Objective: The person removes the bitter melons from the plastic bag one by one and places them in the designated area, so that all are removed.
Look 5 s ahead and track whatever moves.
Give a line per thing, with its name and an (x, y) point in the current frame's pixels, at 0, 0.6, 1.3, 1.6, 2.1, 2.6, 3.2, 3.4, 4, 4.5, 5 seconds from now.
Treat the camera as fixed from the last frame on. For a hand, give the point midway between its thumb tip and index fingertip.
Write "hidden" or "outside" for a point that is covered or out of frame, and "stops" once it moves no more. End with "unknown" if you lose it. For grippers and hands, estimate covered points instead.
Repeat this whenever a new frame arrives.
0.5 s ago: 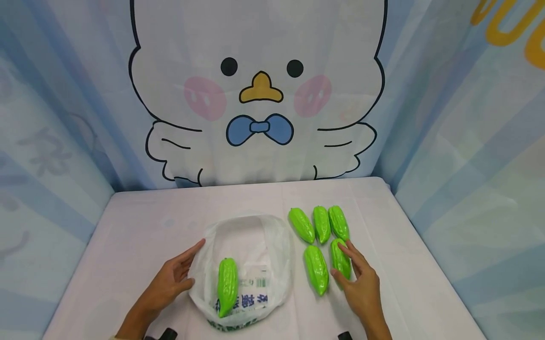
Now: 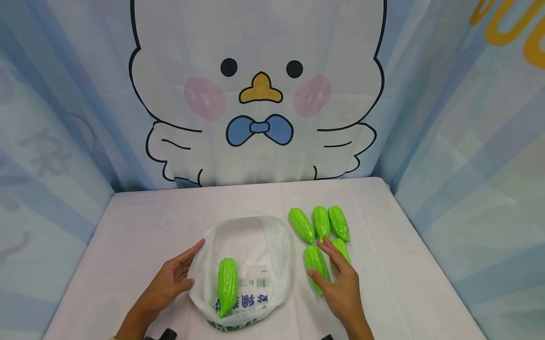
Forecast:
green bitter melon: (227, 285) (227, 285) (227, 285) (227, 285) (227, 286) (233, 280) (244, 272) (251, 268) (283, 259) (313, 250) (340, 246)
right hand: (313, 255) (284, 254) (252, 259) (236, 267) (225, 272) (227, 272) (240, 266) (247, 263) (280, 255) (312, 246) (338, 240)

